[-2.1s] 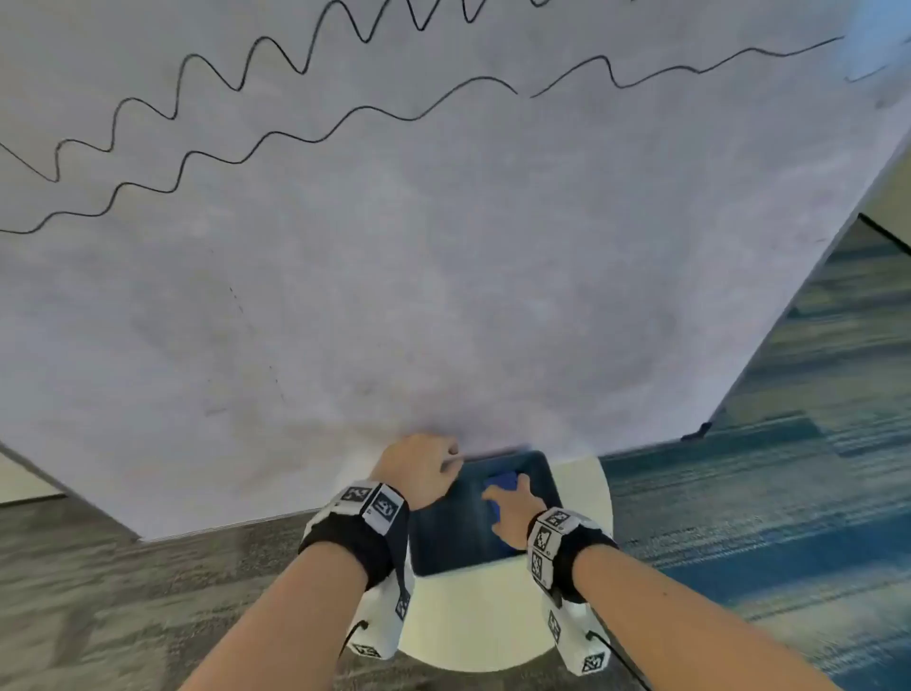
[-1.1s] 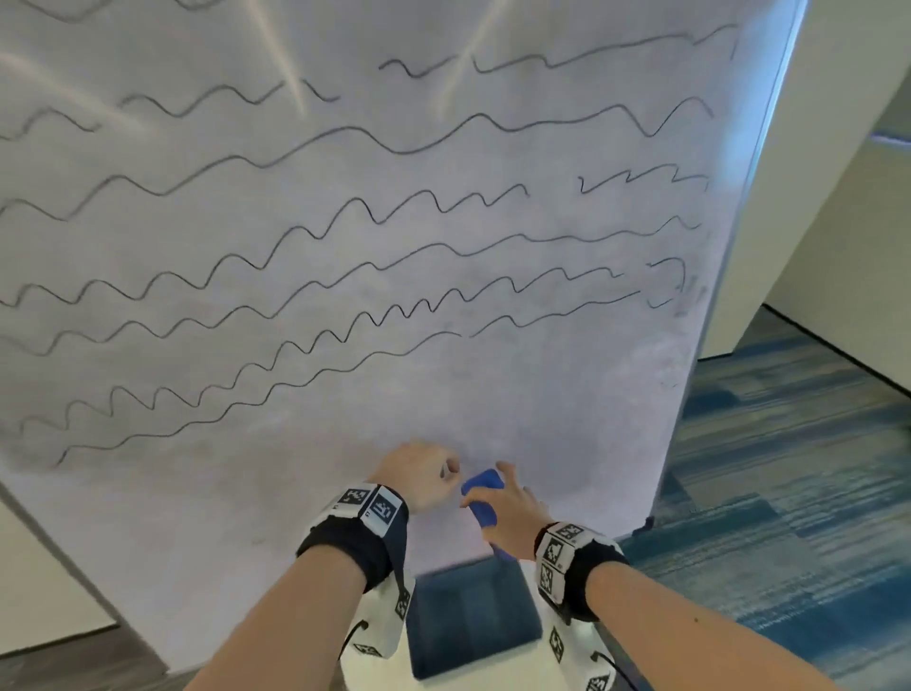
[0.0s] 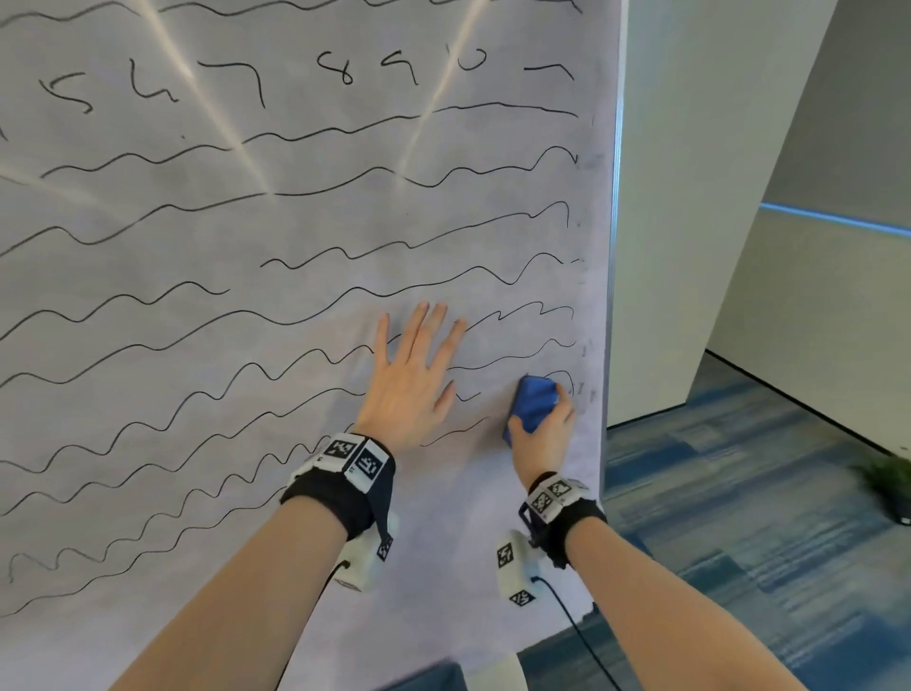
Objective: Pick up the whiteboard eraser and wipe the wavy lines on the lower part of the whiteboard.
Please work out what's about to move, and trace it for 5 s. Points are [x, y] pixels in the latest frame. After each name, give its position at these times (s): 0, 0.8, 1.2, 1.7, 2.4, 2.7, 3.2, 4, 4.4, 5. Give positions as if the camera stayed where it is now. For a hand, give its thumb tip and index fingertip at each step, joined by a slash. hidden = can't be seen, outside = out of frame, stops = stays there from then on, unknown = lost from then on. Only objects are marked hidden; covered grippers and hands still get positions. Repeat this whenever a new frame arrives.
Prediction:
blue whiteboard eraser: [531, 406] [527, 434] [523, 431] [529, 434] [456, 441] [485, 439] [454, 441] [430, 450] [410, 452] [395, 475]
left hand: [450, 383]/[455, 323] [478, 380]/[489, 322] [481, 378]/[490, 320] [464, 380]/[476, 322] [457, 385]/[467, 327] [430, 386]/[439, 327] [407, 402]/[414, 342] [324, 431]/[334, 367] [304, 454]/[322, 397] [360, 487]/[357, 459]
right hand: [513, 421]/[556, 388] [514, 451]/[548, 416] [508, 448]/[546, 416] [513, 450]/[549, 417] [460, 479]/[467, 424] [471, 464]/[499, 418] [443, 468]/[467, 421] [413, 474]/[449, 434] [393, 480]/[428, 436] [407, 491]/[416, 451]

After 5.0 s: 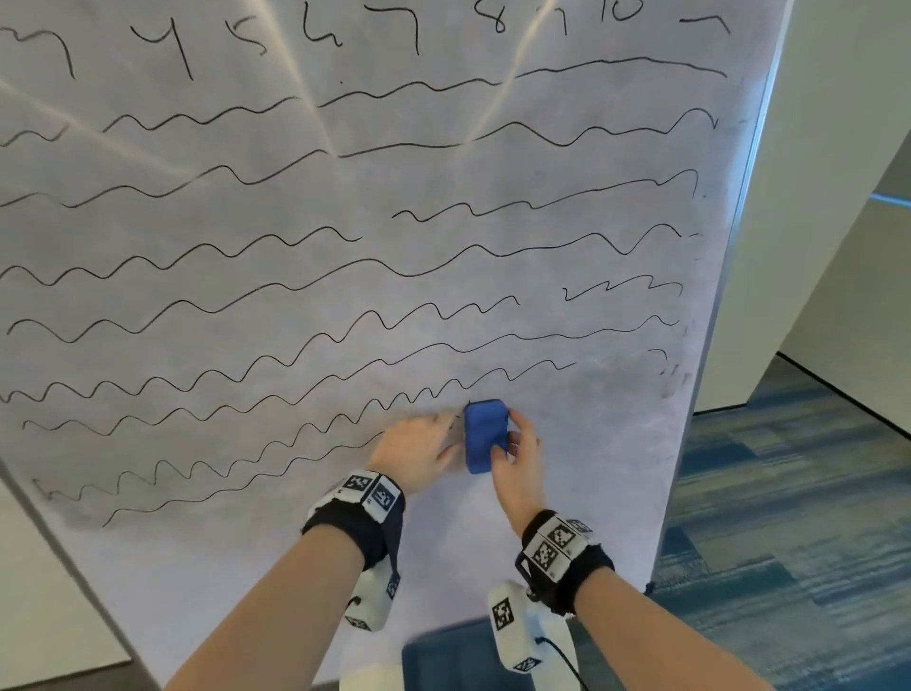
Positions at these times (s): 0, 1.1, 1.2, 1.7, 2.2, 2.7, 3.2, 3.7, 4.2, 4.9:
blue whiteboard eraser: [485, 433] [460, 427] [450, 434] [427, 439] [426, 442] [442, 433] [413, 440] [388, 453] [345, 463] [317, 485]
left hand: [456, 439]/[451, 414] [453, 472]/[441, 411] [420, 477]/[441, 415] [389, 458]/[435, 421] [396, 452]/[432, 423] [410, 461]/[447, 426] [381, 468]/[420, 430] [350, 471]/[394, 438] [305, 484]/[349, 450] [277, 501]/[318, 469]
right hand: [497, 450]/[507, 412] [508, 412]/[480, 414] [511, 409]/[488, 409] [530, 404]/[515, 403] [521, 422]/[517, 413] [497, 453]/[511, 430] [454, 433]/[465, 410] [438, 433]/[448, 407] [403, 456]/[418, 432] [397, 468]/[415, 446]

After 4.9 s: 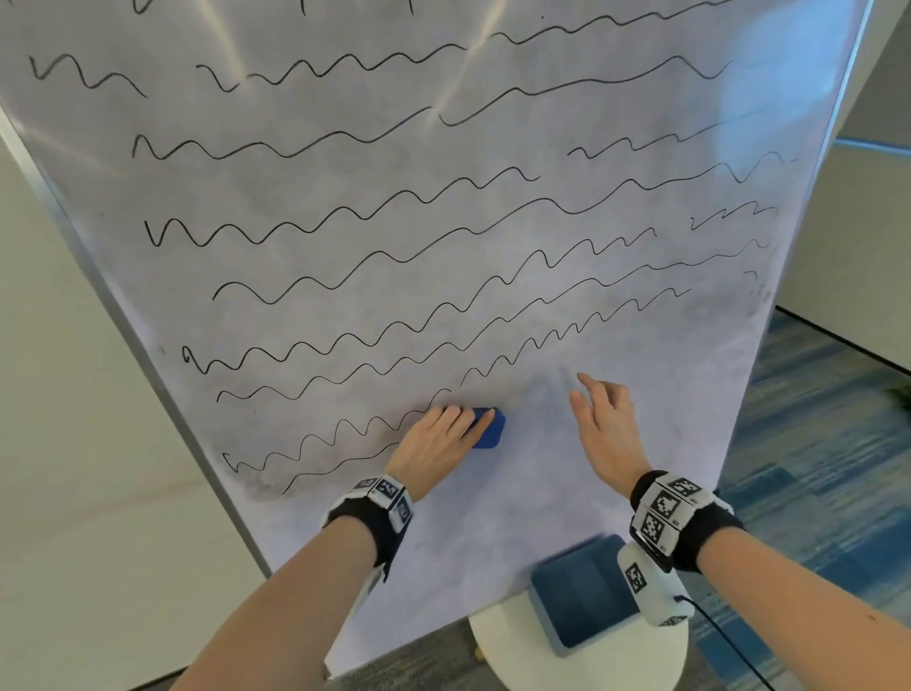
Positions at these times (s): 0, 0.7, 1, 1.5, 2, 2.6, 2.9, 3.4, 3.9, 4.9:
blue whiteboard eraser: [480, 427] [438, 456] [440, 445] [440, 443] [415, 456] [384, 469] [336, 490] [409, 456] [344, 482] [311, 483]
left hand: [443, 448]/[478, 413] [398, 475]/[436, 442] [404, 464]/[440, 430] [405, 462]/[439, 432] [376, 481]/[413, 445] [341, 498]/[385, 455] [279, 525]/[332, 471] [369, 487]/[409, 440] [303, 503]/[346, 463] [267, 511]/[292, 462]
right hand: [577, 394]/[577, 376] [517, 403]/[518, 383] [510, 409]/[512, 388] [494, 417]/[496, 395] [481, 425]/[481, 401] [452, 435]/[451, 411] [455, 431]/[455, 408] [498, 428]/[496, 406] [445, 441]/[445, 413] [326, 530]/[319, 471]

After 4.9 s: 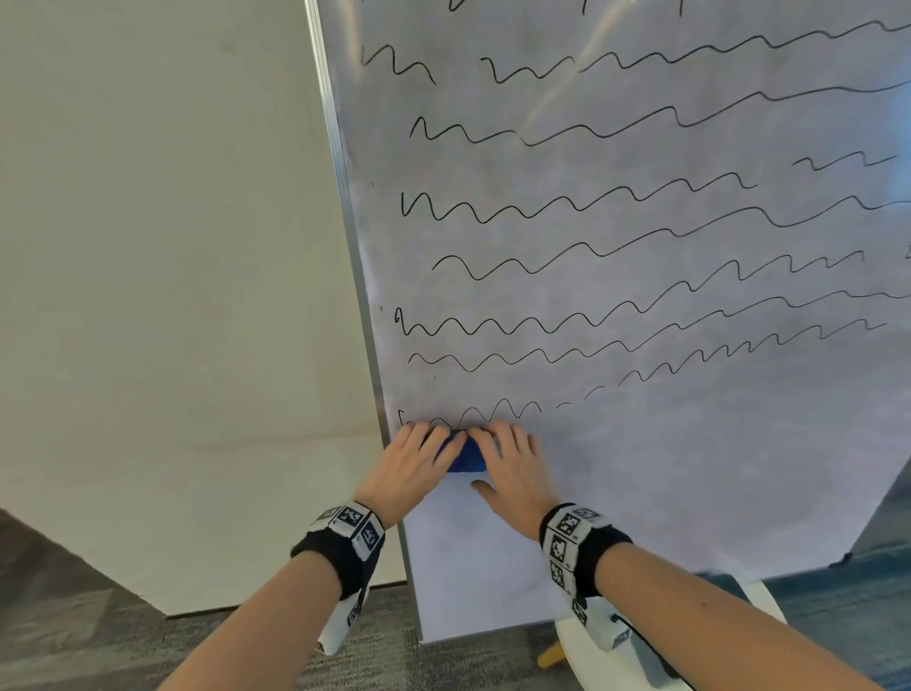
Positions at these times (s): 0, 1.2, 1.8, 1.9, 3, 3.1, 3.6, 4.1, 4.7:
blue whiteboard eraser: [464, 452] [435, 442] [452, 434] [464, 441] [468, 438] [487, 434] [518, 414] [541, 400] [535, 426]
left hand: [421, 470]/[453, 429] [406, 461]/[388, 380] [431, 464]/[420, 383] [427, 466]/[418, 384] [442, 462]/[437, 383] [442, 461]/[436, 381] [453, 458]/[448, 378] [479, 455]/[475, 375] [498, 449]/[495, 366]
right hand: [472, 499]/[474, 442] [476, 451]/[431, 422] [496, 445]/[451, 415] [509, 449]/[461, 424] [512, 447]/[468, 420] [532, 437]/[484, 413] [562, 419]/[517, 393] [582, 408]/[546, 376] [577, 431]/[534, 406]

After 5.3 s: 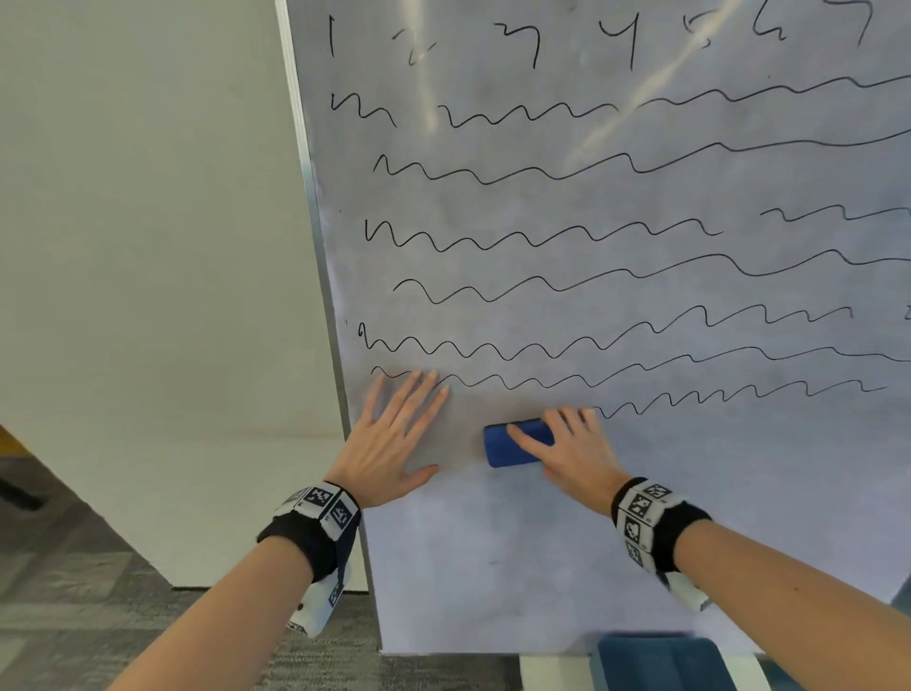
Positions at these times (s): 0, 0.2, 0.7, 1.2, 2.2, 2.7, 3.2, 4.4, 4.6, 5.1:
blue whiteboard eraser: [515, 442] [476, 434] [483, 445] [524, 452] [572, 435] [585, 429] [580, 428] [620, 430] [660, 413] [632, 418]
left hand: [438, 469]/[439, 389] [440, 472]/[443, 392] [463, 475]/[465, 396] [494, 471]/[501, 392] [544, 474]/[556, 396] [556, 479]/[569, 400] [558, 461]/[579, 386] [597, 464]/[596, 385] [593, 462]/[598, 383] [573, 463]/[586, 384]
right hand: [558, 458]/[517, 422] [517, 455]/[479, 418] [525, 464]/[486, 429] [567, 469]/[526, 437] [617, 449]/[578, 413] [627, 452]/[591, 408] [615, 449]/[587, 406] [665, 443]/[627, 406] [692, 432]/[671, 389] [669, 438]/[638, 397]

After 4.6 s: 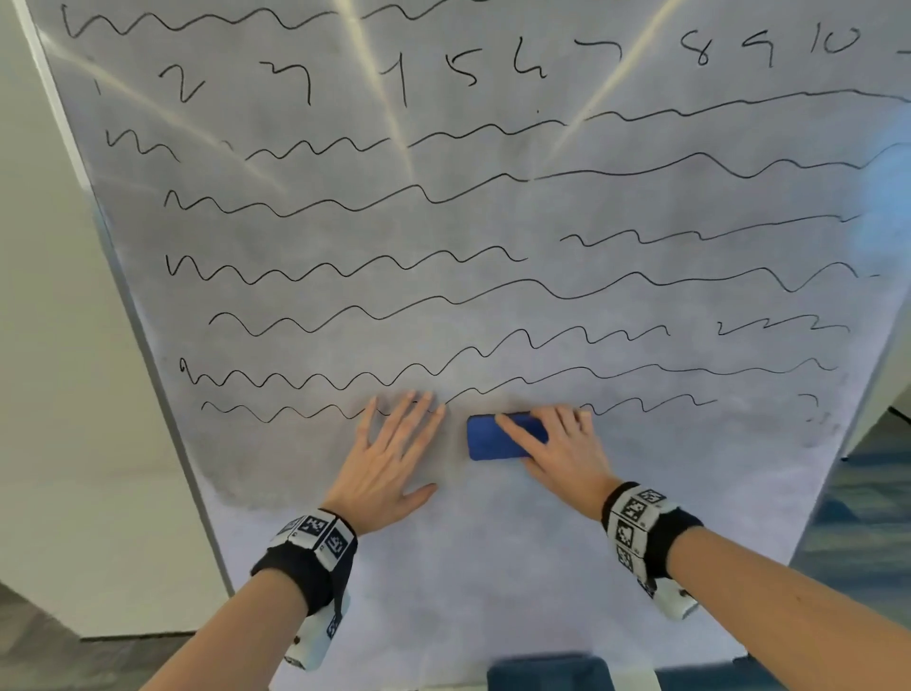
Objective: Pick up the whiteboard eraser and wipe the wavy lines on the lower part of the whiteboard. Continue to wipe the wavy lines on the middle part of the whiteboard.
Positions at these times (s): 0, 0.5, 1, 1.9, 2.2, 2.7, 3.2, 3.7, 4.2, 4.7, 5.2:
blue whiteboard eraser: [504, 436] [477, 442] [480, 451] [538, 424] [528, 439] [558, 419] [580, 443] [595, 416] [627, 424] [642, 438] [660, 414]
left hand: [432, 489]/[435, 409] [413, 491]/[422, 410] [435, 477]/[463, 428] [502, 438]/[549, 408] [486, 453]/[540, 424] [514, 438]/[567, 406] [538, 451]/[590, 427] [550, 439]/[603, 408] [587, 436]/[631, 411] [591, 467]/[648, 422] [609, 454]/[660, 399]
right hand: [538, 453]/[509, 411] [515, 461]/[480, 421] [498, 471]/[483, 425] [614, 459]/[615, 410] [640, 455]/[640, 406] [661, 454]/[662, 406] [680, 460]/[679, 410] [683, 456]/[689, 406] [713, 461]/[717, 413] [735, 458]/[728, 413] [760, 462]/[768, 412]

